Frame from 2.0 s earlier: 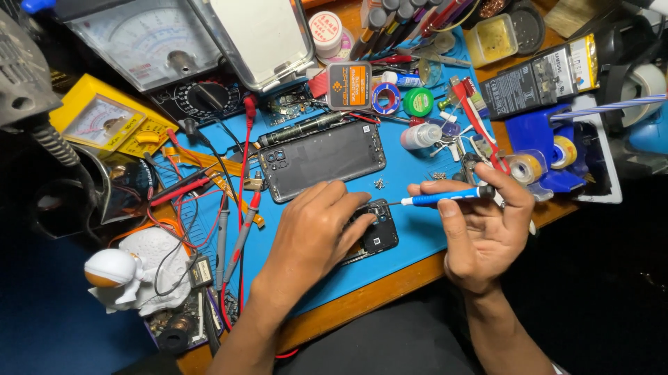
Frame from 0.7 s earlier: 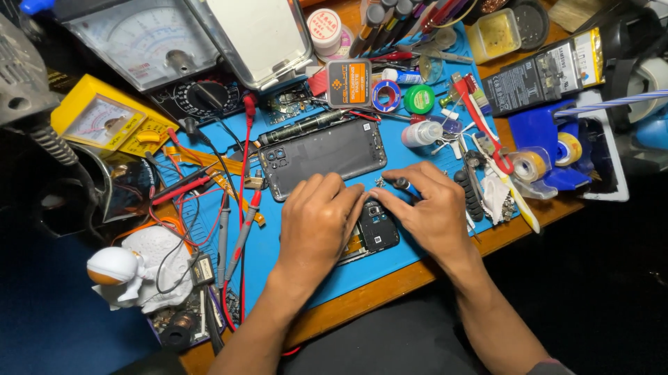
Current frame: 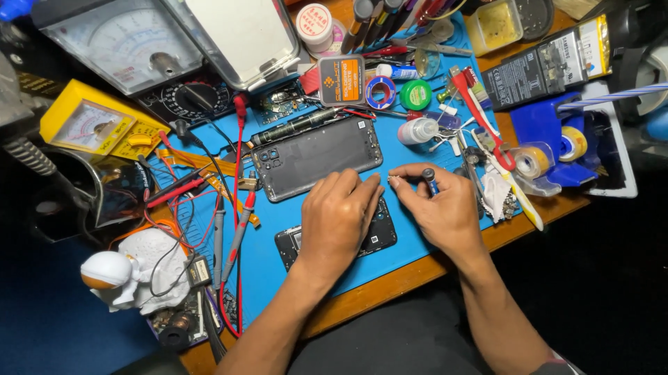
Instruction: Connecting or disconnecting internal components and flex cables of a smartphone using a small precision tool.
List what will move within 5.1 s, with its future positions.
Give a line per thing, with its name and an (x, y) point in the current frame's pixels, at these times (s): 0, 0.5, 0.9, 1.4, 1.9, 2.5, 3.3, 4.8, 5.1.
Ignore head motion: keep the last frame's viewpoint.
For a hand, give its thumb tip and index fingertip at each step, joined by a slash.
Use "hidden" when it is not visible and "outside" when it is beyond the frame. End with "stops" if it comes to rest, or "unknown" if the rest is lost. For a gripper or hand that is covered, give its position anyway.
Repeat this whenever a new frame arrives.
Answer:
blue precision screwdriver: (431, 183) (440, 183) (433, 182) (430, 188) (440, 192) (442, 186) (436, 199) (443, 217) (443, 219)
left hand: (377, 185)/(375, 183) (384, 181)/(392, 174) (386, 184)/(387, 186) (375, 178)/(376, 179) (373, 184)/(378, 177) (396, 186)/(399, 178) (383, 173)/(387, 171) (387, 175)/(388, 169) (389, 176)/(389, 172)
right hand: (397, 179)/(394, 176) (396, 180)/(395, 174) (397, 179)/(396, 175) (399, 177)/(400, 178) (410, 182)/(407, 179) (407, 181)/(405, 178) (412, 183)/(405, 177) (430, 195)/(414, 183) (430, 200)/(413, 191)

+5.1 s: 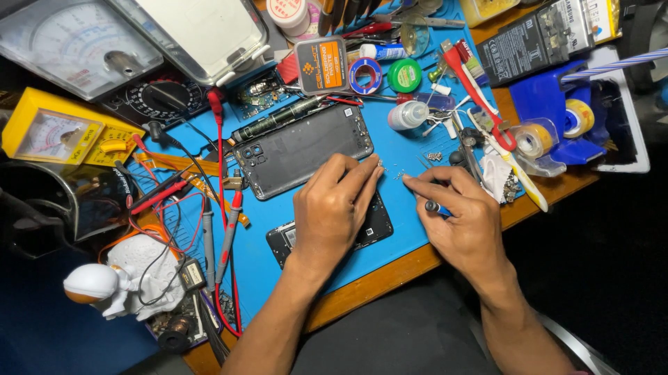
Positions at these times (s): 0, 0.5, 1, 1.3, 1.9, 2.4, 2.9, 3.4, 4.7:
blue precision screwdriver: (438, 209) (462, 199) (498, 187) (466, 177) (447, 171) (453, 179) (454, 197) (454, 199) (383, 212)
left hand: (378, 167)/(377, 163) (380, 162)/(382, 158) (374, 157)/(371, 144) (341, 158)/(337, 142) (365, 170)/(368, 165) (380, 179)/(376, 169) (388, 184)/(385, 174) (384, 183)/(387, 184) (327, 204)/(329, 208)
right hand: (424, 189)/(406, 181) (437, 186)/(426, 167) (488, 175)/(492, 167) (453, 169)/(464, 159) (442, 162)/(445, 156) (443, 169)/(448, 163) (443, 189)/(450, 181) (442, 192)/(451, 180) (367, 219)/(388, 188)

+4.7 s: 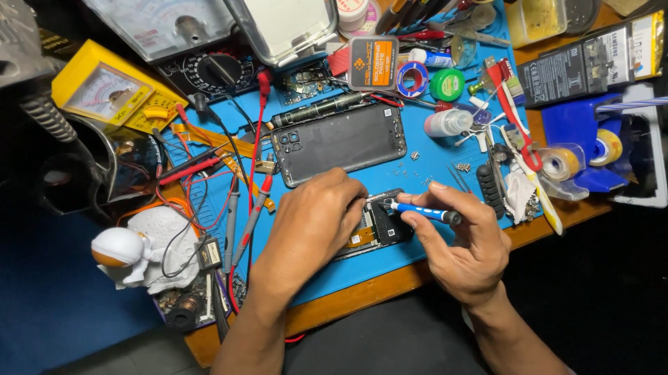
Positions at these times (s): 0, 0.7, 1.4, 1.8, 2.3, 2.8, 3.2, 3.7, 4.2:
blue precision screwdriver: (424, 211) (437, 191) (435, 191) (434, 192) (435, 193) (438, 196) (445, 200) (446, 203) (449, 204)
left hand: (360, 199)/(359, 203) (366, 197)/(362, 202) (371, 191)/(370, 188) (372, 190)/(371, 187) (372, 190)/(370, 188) (378, 190)/(379, 179) (386, 195)/(380, 187) (389, 194)/(383, 192) (387, 194)/(378, 197)
right hand: (404, 217)/(434, 189) (423, 193)/(452, 166) (421, 193)/(451, 165) (420, 195)/(449, 168) (420, 196)/(450, 168) (423, 199)/(454, 170) (429, 202)/(464, 174) (430, 207)/(465, 178) (432, 207)/(470, 178)

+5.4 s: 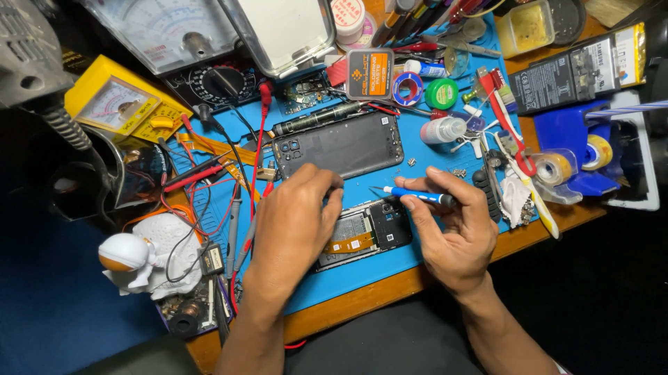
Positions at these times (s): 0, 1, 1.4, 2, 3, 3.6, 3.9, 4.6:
blue precision screwdriver: (415, 195) (413, 199) (416, 202) (442, 206) (408, 211) (379, 213) (375, 217) (382, 217)
left hand: (338, 191)/(337, 190) (360, 199)/(355, 184) (366, 196)/(358, 192) (379, 202)/(379, 193) (351, 226)/(375, 207) (354, 220)/(365, 204) (354, 217)/(358, 209) (368, 218)/(357, 208)
right hand: (407, 200)/(430, 173) (401, 205)/(428, 177) (405, 208)/(433, 181) (429, 209)/(483, 159) (397, 212)/(429, 176) (377, 225)/(382, 215) (382, 225)/(383, 217) (389, 244)/(384, 206)

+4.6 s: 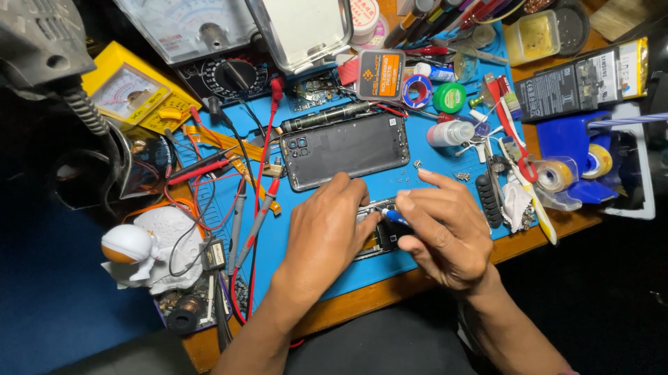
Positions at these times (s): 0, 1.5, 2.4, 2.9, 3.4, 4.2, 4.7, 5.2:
blue precision screwdriver: (394, 216) (417, 216) (506, 201) (505, 202) (503, 200) (500, 200) (510, 207) (514, 210)
left hand: (374, 217)/(363, 207) (375, 216)/(363, 205) (404, 200)/(396, 188) (431, 210)/(433, 202) (443, 209)/(441, 191) (440, 207)/(441, 193) (441, 205)/(445, 195) (453, 209)/(449, 201)
right hand: (400, 243)/(396, 205) (405, 222)/(411, 205) (506, 205)/(557, 192) (507, 202)/(561, 190) (503, 200)/(555, 183) (502, 201)/(550, 184) (512, 209)/(571, 190) (520, 210)/(571, 188)

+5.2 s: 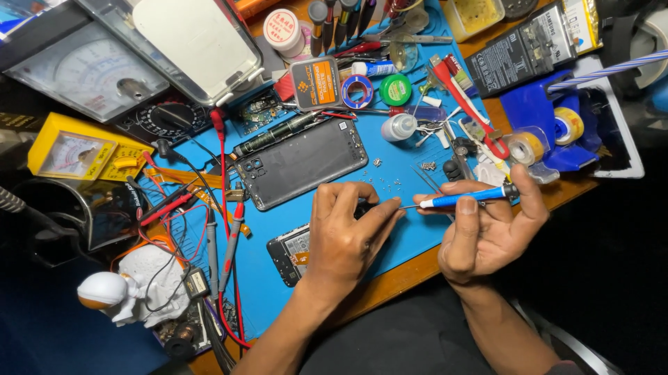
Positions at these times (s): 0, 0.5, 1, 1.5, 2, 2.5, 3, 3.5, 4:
blue precision screwdriver: (463, 199) (465, 201) (460, 201) (440, 202) (386, 206) (368, 214) (345, 222) (337, 224) hidden
left hand: (403, 208)/(395, 201) (400, 206)/(391, 202) (399, 208)/(391, 204) (386, 227)/(379, 197) (340, 221)/(335, 215) stops
right hand: (470, 199)/(516, 168) (469, 201)/(517, 174) (462, 202)/(509, 173) (441, 204)/(486, 176) (387, 208)/(413, 190) (367, 217)/(384, 208) (354, 228)/(348, 216) (345, 232)/(333, 221) (343, 234)/(326, 215)

